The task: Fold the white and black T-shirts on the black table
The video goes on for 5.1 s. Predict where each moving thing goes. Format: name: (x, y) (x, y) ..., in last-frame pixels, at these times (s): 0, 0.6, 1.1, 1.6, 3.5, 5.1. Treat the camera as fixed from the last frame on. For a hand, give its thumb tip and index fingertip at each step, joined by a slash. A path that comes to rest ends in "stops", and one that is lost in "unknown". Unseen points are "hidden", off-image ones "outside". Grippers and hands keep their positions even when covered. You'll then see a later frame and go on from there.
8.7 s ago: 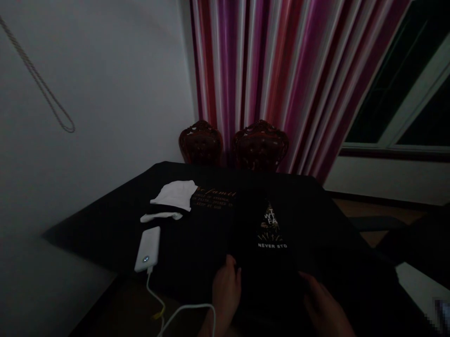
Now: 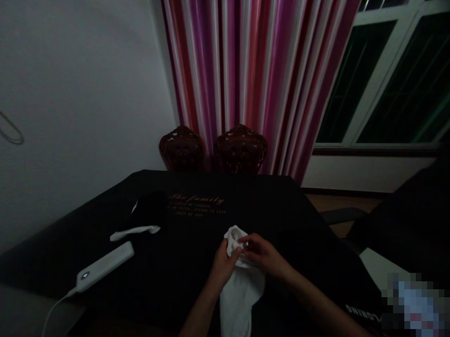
white T-shirt with 'Track' print: (240, 279) (234, 268) (249, 269) (236, 225) (236, 255) (206, 254)
left hand: (242, 247)/(238, 240) (203, 232)/(206, 229) (156, 223)/(166, 217) (153, 148)/(142, 153) (298, 314)/(297, 310) (160, 292)/(163, 306)
right hand: (244, 254)/(242, 242) (269, 227)/(267, 233) (332, 215)/(324, 215) (327, 154)/(325, 164) (283, 195)/(284, 195) (205, 197)/(204, 197)

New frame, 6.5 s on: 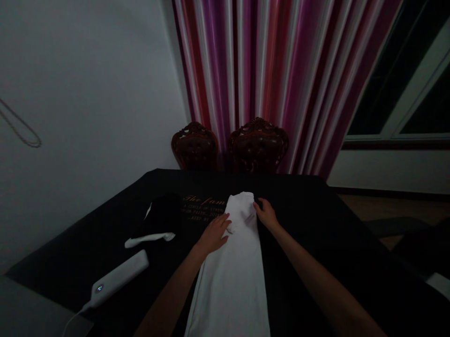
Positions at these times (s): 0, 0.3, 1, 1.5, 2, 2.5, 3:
white T-shirt with 'Track' print: (233, 267) (232, 273) (232, 273) (235, 288) (247, 309) (240, 251) (250, 284)
left hand: (226, 238)/(232, 225) (226, 238)/(230, 225) (193, 287)/(185, 296) (201, 326)/(192, 329) (199, 324)/(200, 322) (214, 264)/(209, 263) (223, 294)/(226, 291)
right hand: (255, 203)/(258, 198) (238, 219)/(237, 209) (263, 283)/(269, 286) outside outside (267, 262)/(273, 267) (281, 293)/(282, 297)

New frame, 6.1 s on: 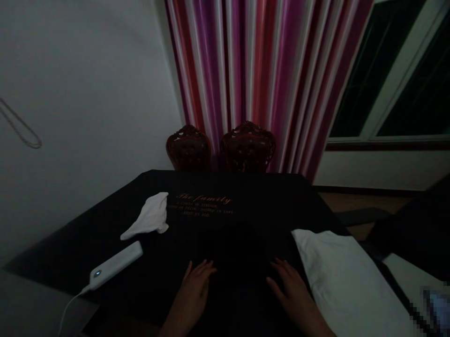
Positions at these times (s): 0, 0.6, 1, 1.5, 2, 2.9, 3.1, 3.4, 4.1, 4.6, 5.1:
black T-shirt with small heart logo: (236, 253) (233, 254) (232, 259) (242, 278) (254, 273) (237, 245) (237, 245) (239, 250) (241, 247) (225, 236) (222, 250)
left hand: (209, 283)/(220, 272) (247, 254)/(246, 252) (250, 259)/(250, 265) (180, 212)/(185, 210) (118, 173)/(126, 173) (218, 233)/(216, 221) (217, 229)/(217, 218) (288, 280)/(283, 270) (300, 281)/(301, 280) (229, 254)/(229, 262) (192, 264)/(185, 268)
right hand: (270, 278)/(270, 264) (258, 256)/(256, 254) (254, 255)/(252, 259) (305, 209)/(302, 207) (424, 175)/(393, 163) (257, 257)/(260, 238) (257, 260)/(262, 240) (277, 203)/(282, 201) (285, 193)/(285, 195) (230, 176)/(232, 171) (213, 208)/(214, 202)

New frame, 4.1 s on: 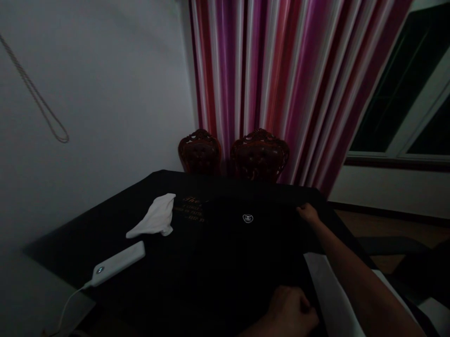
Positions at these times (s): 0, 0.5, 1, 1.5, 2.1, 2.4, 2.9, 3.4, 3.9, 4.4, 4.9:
black T-shirt with small heart logo: (246, 262) (230, 249) (226, 264) (232, 275) (246, 274) (239, 270) (234, 255) (238, 258) (248, 267) stops
left hand: (314, 316)/(314, 315) (234, 272)/(233, 281) (193, 275)/(186, 278) (199, 284)/(200, 281) (218, 299)/(219, 294) (214, 264)/(210, 270) (227, 212)/(217, 208) (227, 210)/(223, 207) (252, 230)/(252, 220) (242, 275)/(248, 267) outside/(232, 314)
right hand: (298, 208)/(298, 211) (239, 185)/(242, 179) (219, 216)/(220, 209) (246, 244)/(247, 233) (243, 223)/(244, 216) (232, 220)/(236, 212) (233, 220)/(237, 211) (229, 221)/(242, 211) (227, 294)/(231, 261) outside/(264, 319) outside/(268, 320)

